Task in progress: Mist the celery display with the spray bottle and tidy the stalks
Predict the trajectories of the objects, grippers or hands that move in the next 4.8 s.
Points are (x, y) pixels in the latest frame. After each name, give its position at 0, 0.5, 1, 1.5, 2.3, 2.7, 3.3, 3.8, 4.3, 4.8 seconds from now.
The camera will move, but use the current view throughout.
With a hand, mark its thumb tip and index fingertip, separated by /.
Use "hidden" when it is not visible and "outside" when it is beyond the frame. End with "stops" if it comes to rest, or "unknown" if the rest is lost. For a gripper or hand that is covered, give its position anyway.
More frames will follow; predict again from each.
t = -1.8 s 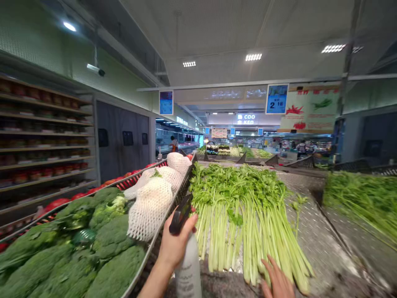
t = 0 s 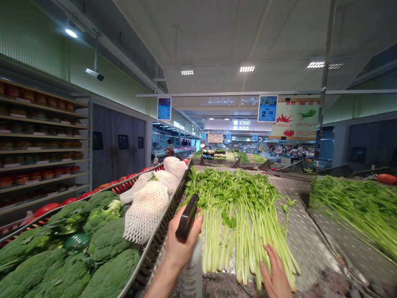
white spray bottle with black trigger head: (190, 265) (206, 266) (221, 272) (235, 274) (256, 273) (255, 273) (243, 259) (207, 256) (179, 265) (160, 264)
left hand: (200, 218)/(199, 211) (216, 222)/(214, 215) (231, 228)/(228, 219) (245, 233)/(243, 225) (259, 231)/(256, 222) (262, 232)/(259, 224) (248, 215)/(246, 210) (212, 209)/(212, 204) (189, 212)/(189, 209) (171, 214)/(172, 211)
right hand: (263, 261)/(264, 247) (270, 259)/(271, 246) (272, 267)/(271, 253) (276, 270)/(275, 254) (285, 268)/(284, 253) (284, 269)/(283, 254) (285, 267)/(284, 251) (277, 272)/(275, 256) (260, 261)/(261, 246) (247, 257)/(248, 242)

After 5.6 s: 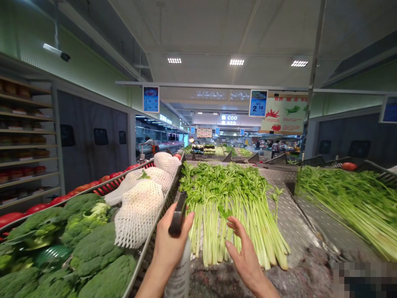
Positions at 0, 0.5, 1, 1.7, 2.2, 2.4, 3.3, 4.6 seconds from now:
white spray bottle with black trigger head: (178, 262) (241, 264) (322, 277) (353, 286) (355, 293) (345, 290) (312, 279) (258, 267)
left hand: (192, 215)/(188, 208) (258, 233)/(246, 214) (195, 243)/(188, 231) (181, 260)/(175, 250) (180, 260)/(175, 249) (182, 261)/(177, 249) (181, 262)/(177, 249) (160, 234)/(160, 221)
right hand: (229, 242)/(232, 219) (231, 242)/(237, 212) (323, 237)/(312, 227) (353, 253)/(343, 254) (352, 261)/(345, 261) unknown

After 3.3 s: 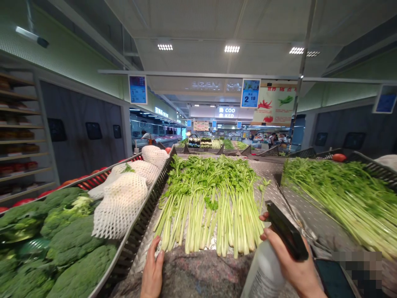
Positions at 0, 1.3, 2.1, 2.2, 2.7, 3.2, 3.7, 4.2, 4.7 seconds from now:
white spray bottle with black trigger head: (270, 265) (214, 256) (185, 260) (185, 260) (196, 261) (223, 257) (248, 252) (264, 251) (275, 254)
left hand: (161, 251)/(159, 239) (138, 226)/(139, 213) (132, 220)/(136, 207) (131, 219)/(135, 207) unknown
right hand: (267, 229)/(264, 219) (215, 225)/(214, 216) (181, 237)/(184, 223) (181, 238)/(184, 224) (193, 243)/(197, 226) (227, 222)/(229, 213) (251, 224)/(248, 224) (263, 220)/(264, 212) (273, 224)/(271, 214)

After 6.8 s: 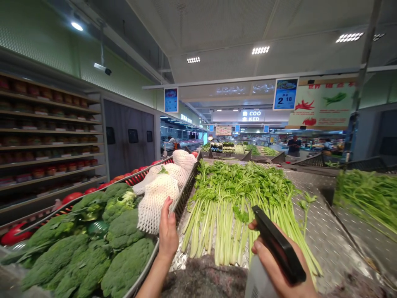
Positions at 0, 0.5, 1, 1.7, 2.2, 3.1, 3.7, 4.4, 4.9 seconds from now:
white spray bottle with black trigger head: (264, 272) (229, 272) (254, 273) (245, 264) (250, 253) stops
left hand: (171, 213)/(172, 201) (167, 213)/(168, 201) (171, 212)/(173, 200) (201, 203)/(204, 197) (227, 212)/(224, 209) (233, 211)/(211, 183) (239, 213)/(216, 177) (239, 215)/(214, 179) (226, 222)/(212, 196)
right hand: (257, 240)/(254, 229) (229, 242)/(227, 226) (261, 238)/(258, 226) (239, 258)/(237, 218) (256, 215)/(253, 204) (267, 217)/(282, 192) (294, 218)/(320, 186) (308, 222)/(338, 190) (278, 236)/(283, 214)

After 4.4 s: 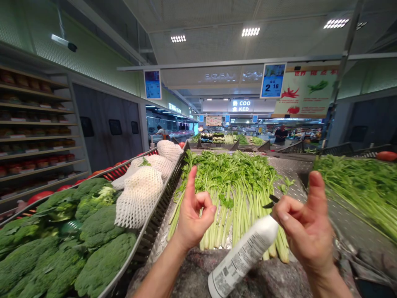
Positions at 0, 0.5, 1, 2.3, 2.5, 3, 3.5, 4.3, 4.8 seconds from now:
white spray bottle with black trigger head: (249, 250) (249, 250) (249, 250) (249, 250) (274, 260) (287, 259) (228, 246) (154, 255) (147, 268)
left hand: (216, 205)/(192, 169) (206, 212)/(193, 187) (177, 229)/(177, 254) (216, 201)/(221, 226) (243, 255)/(238, 260) unknown
right hand: (282, 207)/(312, 174) (256, 220)/(263, 199) (247, 247)/(258, 261) (262, 201)/(260, 228) (271, 234)/(279, 262) (305, 246)/(294, 242) (226, 211)/(232, 200) (242, 233)/(242, 228) unknown

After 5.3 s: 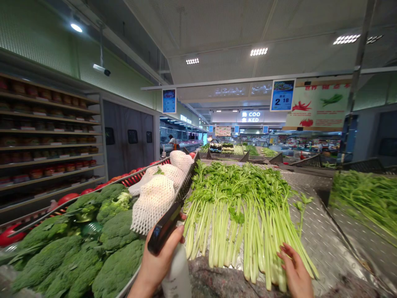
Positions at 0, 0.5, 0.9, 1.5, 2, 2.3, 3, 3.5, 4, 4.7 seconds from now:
white spray bottle with black trigger head: (174, 268) (203, 265) (234, 263) (235, 261) (236, 256) (241, 262) (239, 286) outside outside outside
left hand: (183, 226)/(185, 219) (209, 224)/(209, 216) (240, 221)/(237, 213) (241, 215)/(239, 210) (242, 202)/(241, 199) (246, 210)/(246, 207) (250, 229)/(248, 223) (275, 253)/(275, 244) (264, 248)/(265, 237) (277, 266)/(279, 249)
right hand: (281, 251)/(282, 245) (283, 246)/(282, 236) (274, 233)/(273, 222) (285, 236)/(285, 225) (278, 238)/(278, 228) (278, 244)/(276, 234) (292, 263)/(290, 249) (301, 287)/(298, 271) (302, 292)/(299, 276) (297, 280)/(294, 264)

